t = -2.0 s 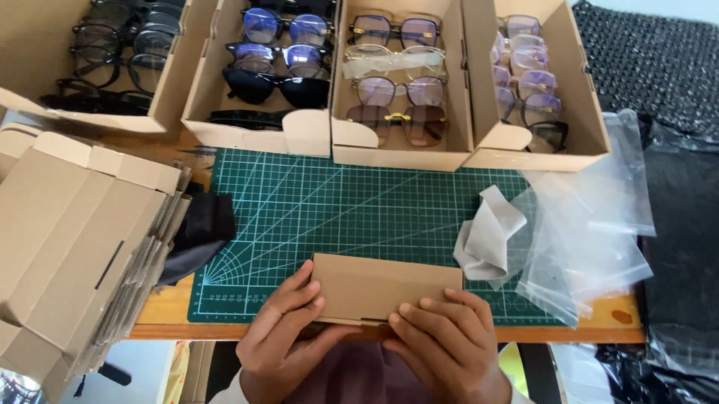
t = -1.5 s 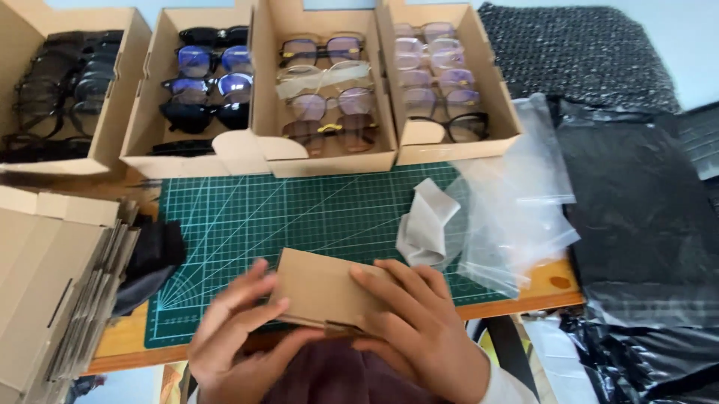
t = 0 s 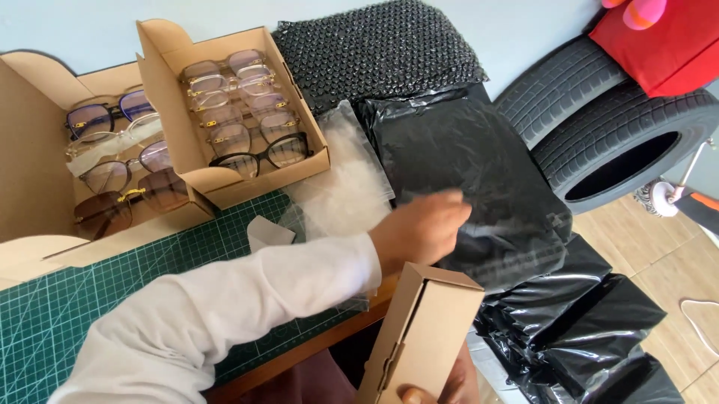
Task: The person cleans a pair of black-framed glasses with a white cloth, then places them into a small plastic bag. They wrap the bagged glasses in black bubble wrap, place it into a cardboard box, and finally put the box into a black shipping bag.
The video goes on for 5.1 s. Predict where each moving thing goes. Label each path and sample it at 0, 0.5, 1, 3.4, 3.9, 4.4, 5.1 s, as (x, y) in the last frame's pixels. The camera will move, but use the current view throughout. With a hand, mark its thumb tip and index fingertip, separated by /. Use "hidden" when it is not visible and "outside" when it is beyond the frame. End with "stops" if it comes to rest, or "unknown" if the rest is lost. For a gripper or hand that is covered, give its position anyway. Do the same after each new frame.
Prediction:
small closed cardboard box: (421, 337) (359, 366) (305, 391) hidden hidden hidden hidden
black plastic shipping bag: (466, 180) (437, 218) (151, 257) (174, 358) (235, 328) (214, 337) (180, 342)
left hand: (452, 223)/(450, 231) (387, 216)/(389, 177) outside/(124, 369) outside/(54, 381) outside/(84, 358) outside/(56, 336) outside/(101, 361)

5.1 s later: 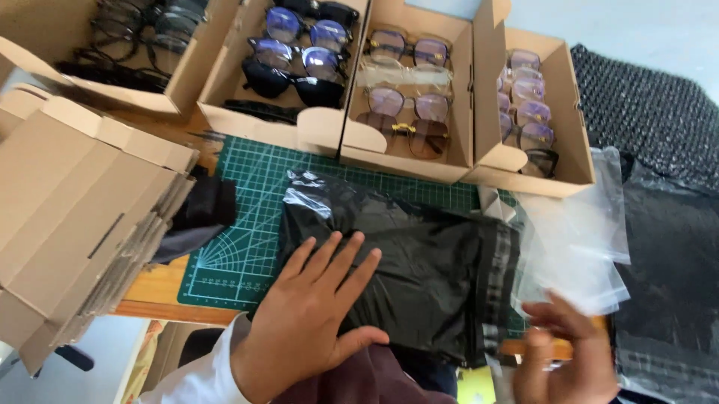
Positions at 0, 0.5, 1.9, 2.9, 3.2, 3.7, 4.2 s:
black plastic shipping bag: (399, 269) (386, 261) (394, 263) (392, 276) (385, 265) (380, 262) (404, 268)
left hand: (389, 340)/(381, 253) (400, 348)/(376, 243) (363, 347)/(384, 262) (324, 320)/(310, 238) (314, 264)/(294, 209) (331, 260)/(279, 183) (331, 308)/(344, 232)
right hand: (522, 316)/(525, 296) (469, 303)/(495, 272) (382, 355)/(376, 307) (458, 300)/(439, 282) (468, 261)/(462, 248) (468, 249)/(468, 247) (510, 234)/(528, 223)

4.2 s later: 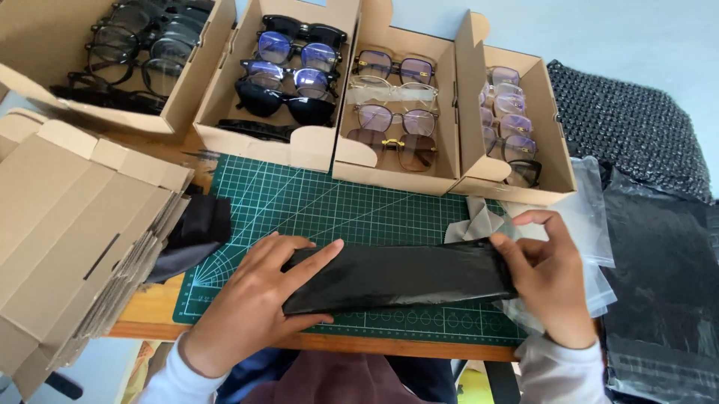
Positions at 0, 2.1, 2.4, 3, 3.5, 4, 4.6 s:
black plastic shipping bag: (399, 276) (631, 363) outside outside outside hidden hidden
left hand: (328, 318)/(339, 242) (488, 346)/(497, 346) (513, 388)/(511, 328) (501, 353)/(505, 310) (503, 340)/(512, 311) (465, 323)/(481, 294) (328, 268)/(331, 217)
right hand: (499, 240)/(515, 228) (595, 277)/(576, 233) outside outside outside outside (435, 84)/(424, 90)

